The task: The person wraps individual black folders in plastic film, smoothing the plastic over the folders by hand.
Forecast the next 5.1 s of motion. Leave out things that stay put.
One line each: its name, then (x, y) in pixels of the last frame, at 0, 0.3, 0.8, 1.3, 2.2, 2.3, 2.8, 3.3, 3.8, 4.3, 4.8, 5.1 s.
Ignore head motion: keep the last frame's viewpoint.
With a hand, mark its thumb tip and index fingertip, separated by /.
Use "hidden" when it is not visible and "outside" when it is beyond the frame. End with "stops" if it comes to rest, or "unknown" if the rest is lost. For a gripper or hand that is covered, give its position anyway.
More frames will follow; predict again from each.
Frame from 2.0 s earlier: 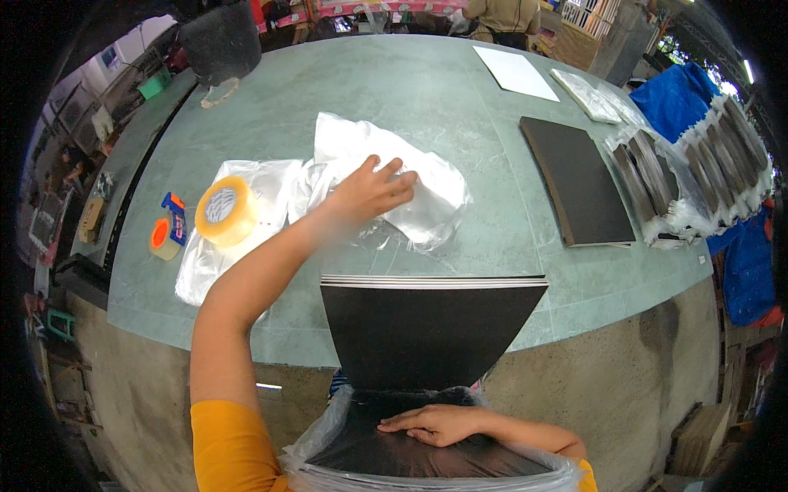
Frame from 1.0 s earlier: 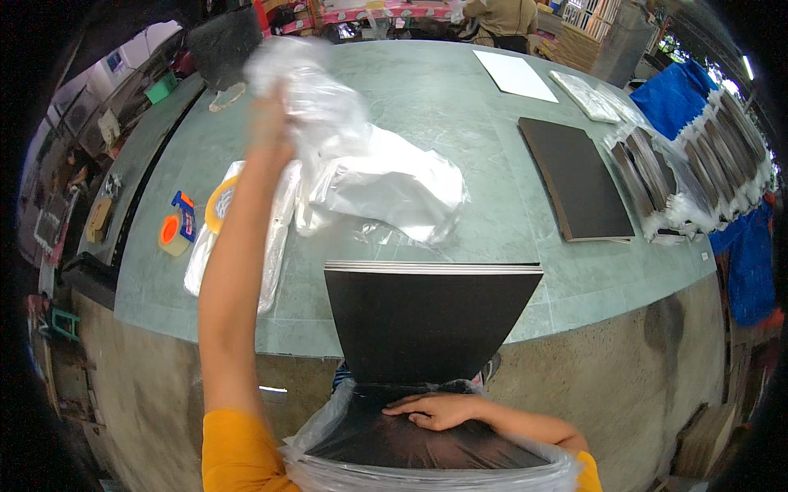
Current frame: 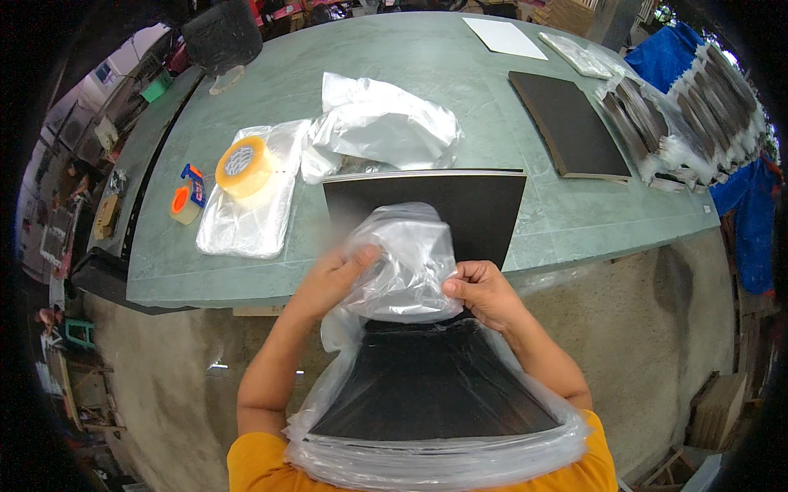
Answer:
black and white folder board: (462, 215) (462, 215) (462, 215) (462, 215) (462, 215) (462, 215) (462, 215) (462, 215) (462, 215) (462, 215) (462, 215) (425, 254)
clear plastic bag: (400, 264) (400, 257) (433, 274) (417, 314) (426, 310) (418, 311) (421, 317) (383, 238) (425, 260) (436, 313) (381, 228) (424, 222)
left hand: (367, 245)/(369, 241) (433, 295)/(423, 266) (360, 306)/(363, 302) (371, 285)/(367, 281) (417, 286)/(406, 293) (408, 286)/(398, 294) (425, 290)/(424, 300) (333, 241)/(320, 222) (375, 245)/(379, 258) (350, 352)/(356, 337) (292, 218)/(290, 192) (304, 237)/(337, 182)
right hand: (450, 279)/(446, 283) (448, 278)/(439, 278) (521, 251)/(511, 251) (461, 285)/(454, 290) (456, 274)/(440, 289) (455, 281)/(442, 293) (452, 277)/(450, 291) (473, 286)/(481, 273) (425, 352)/(412, 346) (489, 321)/(485, 311) (512, 236)/(504, 208) (544, 222)/(527, 178)

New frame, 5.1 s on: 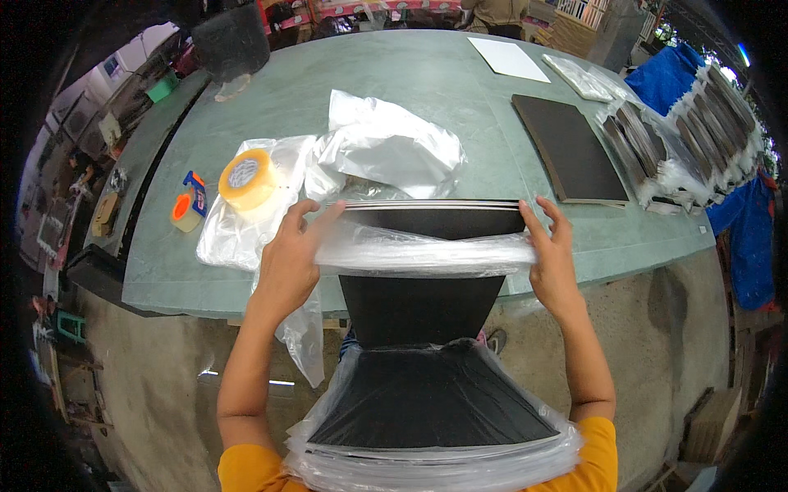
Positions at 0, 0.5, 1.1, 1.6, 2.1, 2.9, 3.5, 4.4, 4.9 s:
black and white folder board: (425, 283) (431, 278) (434, 349) (429, 397) (433, 418) (427, 409) stops
clear plastic bag: (425, 251) (433, 294) (435, 347) (429, 399) (433, 422) (427, 413) stops
clear plastic bag: hidden hidden hidden hidden (297, 349) (422, 321) (445, 341) (375, 301) (457, 310)
left hand: (303, 259)/(338, 206) (303, 295)/(322, 247) (306, 347)/(319, 328) (350, 365)/(353, 350) (422, 342)/(420, 331) (414, 300)/(415, 261) (428, 333)/(412, 336) (286, 267)/(285, 264) (430, 319)/(424, 322)
right hand: (540, 249)/(525, 206) (551, 289)/(543, 246) (546, 326)/(537, 315) (500, 335)/(493, 329) (433, 370)/(429, 355) (459, 312)/(457, 309) (458, 315)/(451, 324) (485, 317)/(478, 327) (475, 348)/(460, 335)

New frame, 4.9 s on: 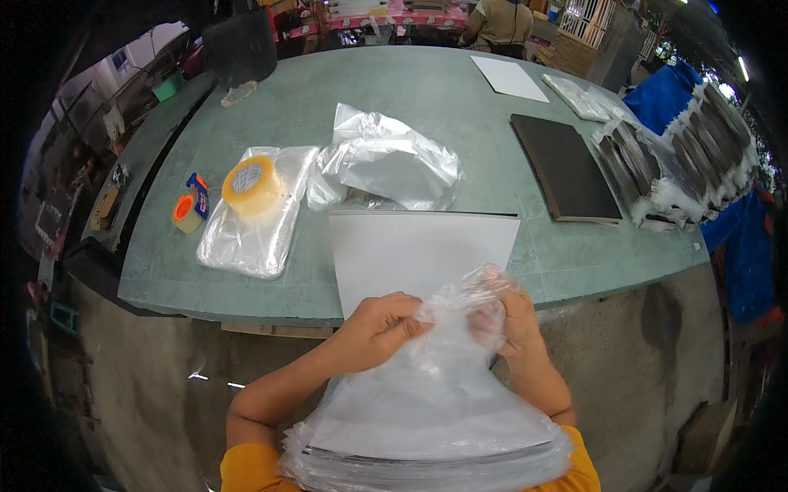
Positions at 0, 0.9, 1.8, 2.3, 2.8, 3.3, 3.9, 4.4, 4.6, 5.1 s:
black and white folder board: (419, 258) (419, 258) (408, 289) (424, 340) (409, 382) (423, 414) (422, 397) stops
clear plastic bag: (453, 317) (443, 316) (414, 253) (423, 342) (410, 386) (424, 418) (422, 402) stops
clear plastic bag: hidden hidden (338, 331) (338, 331) (343, 342) (348, 353) (400, 343) (384, 332) (383, 329) (381, 324)
left hand: (428, 325)/(422, 328) (381, 381)/(382, 370) (309, 255)/(341, 207) (324, 349)/(338, 341) (349, 390)/(368, 385) (439, 340)/(443, 330) (392, 307)/(385, 294) (381, 302)/(374, 292) (380, 301)/(372, 294) (371, 292)/(362, 285)
right hand: (470, 354)/(455, 342) (514, 292)/(515, 283) (541, 257)/(519, 219) (498, 349)/(492, 337) (532, 383)/(494, 386) (418, 376)/(414, 362) (450, 354)/(440, 339) (438, 354)/(439, 345) (430, 339)/(437, 317) (419, 350)/(416, 326)

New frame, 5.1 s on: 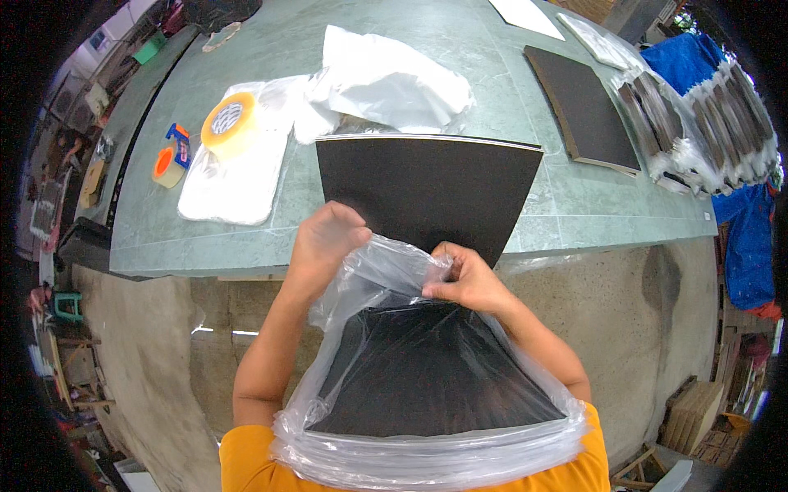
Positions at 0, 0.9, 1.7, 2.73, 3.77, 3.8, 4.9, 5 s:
black and white folder board: (427, 200) (427, 200) (427, 200) (427, 200) (426, 241) (426, 244) (433, 265) (439, 294)
clear plastic bag: (382, 273) (441, 299) (388, 223) (460, 285) (431, 224) (434, 230) (439, 257) (443, 291)
left hand: (369, 234)/(358, 225) (419, 269)/(412, 278) (288, 191)/(284, 191) (397, 369)/(393, 348) (290, 216)/(325, 152) (293, 221)/(325, 157) (295, 259)/(305, 221) (296, 286)/(310, 241)
right hand: (425, 299)/(422, 271) (468, 267)/(461, 272) (477, 276)/(474, 300) (501, 275)/(484, 257) (576, 249)/(558, 189) (577, 253)/(561, 194) (581, 267)/(585, 243) (582, 285)/(572, 263)

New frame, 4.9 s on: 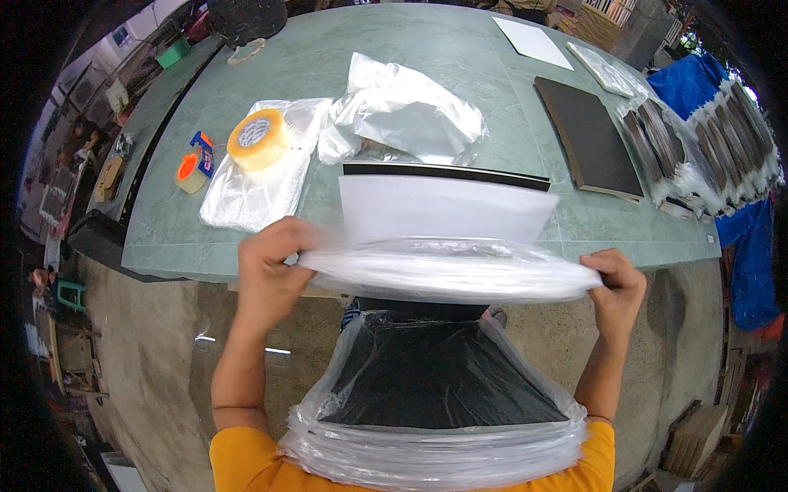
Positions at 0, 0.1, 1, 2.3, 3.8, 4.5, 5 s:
black and white folder board: (443, 280) (448, 307) (436, 395) (433, 385) stops
clear plastic bag: (449, 273) (451, 305) (436, 398) (433, 388) stops
clear plastic bag: hidden hidden hidden (387, 44) (410, 273) (383, 291) (436, 292)
left hand: (317, 268)/(329, 234) (315, 293)/(331, 254) (368, 344)/(370, 333) (369, 29)/(367, 36) (358, 242)/(345, 238) (237, 245)/(236, 239) (396, 277)/(393, 277)
right hand: (581, 287)/(584, 265) (581, 304)/(573, 284) (437, 355)/(426, 340) unknown

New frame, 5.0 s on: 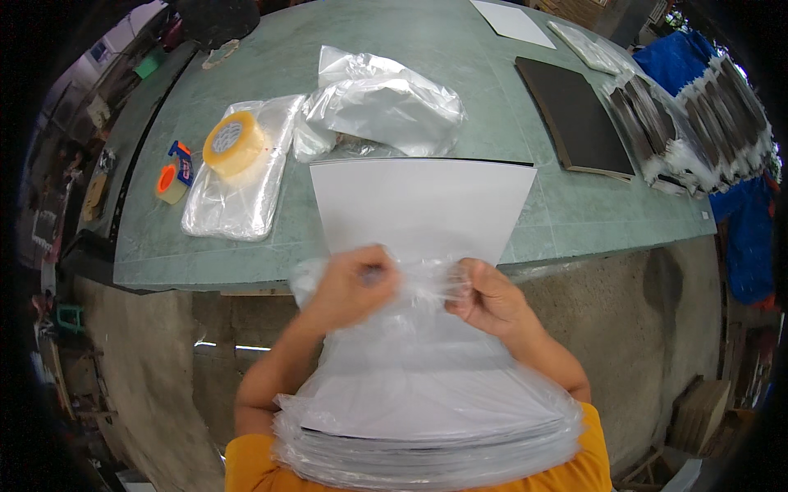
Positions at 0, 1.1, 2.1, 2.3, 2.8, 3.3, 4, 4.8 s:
black and white folder board: (421, 218) (421, 218) (411, 248) (415, 257) (434, 308) (426, 370) (428, 380) (428, 380)
clear plastic bag: (419, 289) (423, 310) (417, 224) (422, 231) (434, 310) (427, 376) (429, 386) (429, 386)
clear plastic bag: hidden hidden (323, 296) (323, 296) (323, 296) (323, 296) (402, 310) (422, 288)
left hand: (377, 276)/(374, 276) (373, 355)/(374, 347) (284, 232)/(311, 189) (284, 245)/(302, 217) (337, 315)/(340, 309) (397, 399)/(417, 388) (396, 304)/(401, 278) (378, 327)/(376, 307)
right hand: (477, 267)/(469, 282) (472, 329)/(473, 318) (565, 242)/(546, 195) (572, 235)/(561, 200) (484, 312)/(481, 307) (470, 391)/(435, 382) (409, 314)/(397, 291) (460, 251)/(452, 254)

